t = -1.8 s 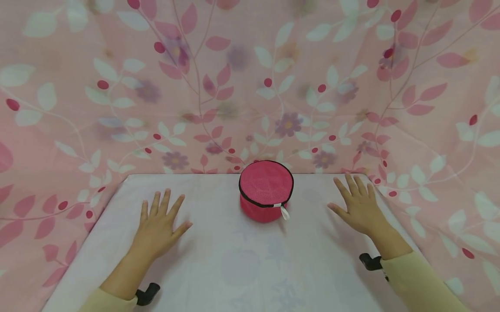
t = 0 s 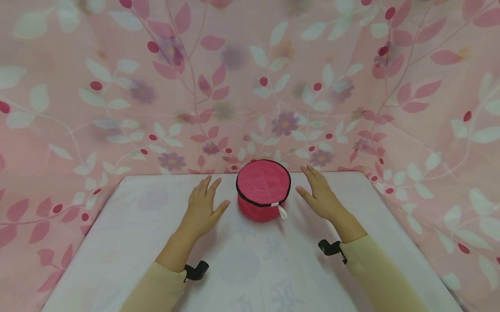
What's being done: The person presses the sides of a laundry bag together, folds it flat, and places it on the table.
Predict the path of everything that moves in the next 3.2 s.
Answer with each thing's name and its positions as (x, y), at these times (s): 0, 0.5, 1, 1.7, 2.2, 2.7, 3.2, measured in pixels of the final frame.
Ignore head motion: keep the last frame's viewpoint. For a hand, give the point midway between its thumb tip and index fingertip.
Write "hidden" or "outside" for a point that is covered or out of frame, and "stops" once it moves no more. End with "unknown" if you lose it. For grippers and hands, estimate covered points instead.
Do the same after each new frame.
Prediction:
left hand: (223, 191) (228, 179) (233, 175) (238, 178) (242, 179) stops
right hand: (298, 178) (290, 171) (285, 168) (281, 170) (278, 173) stops

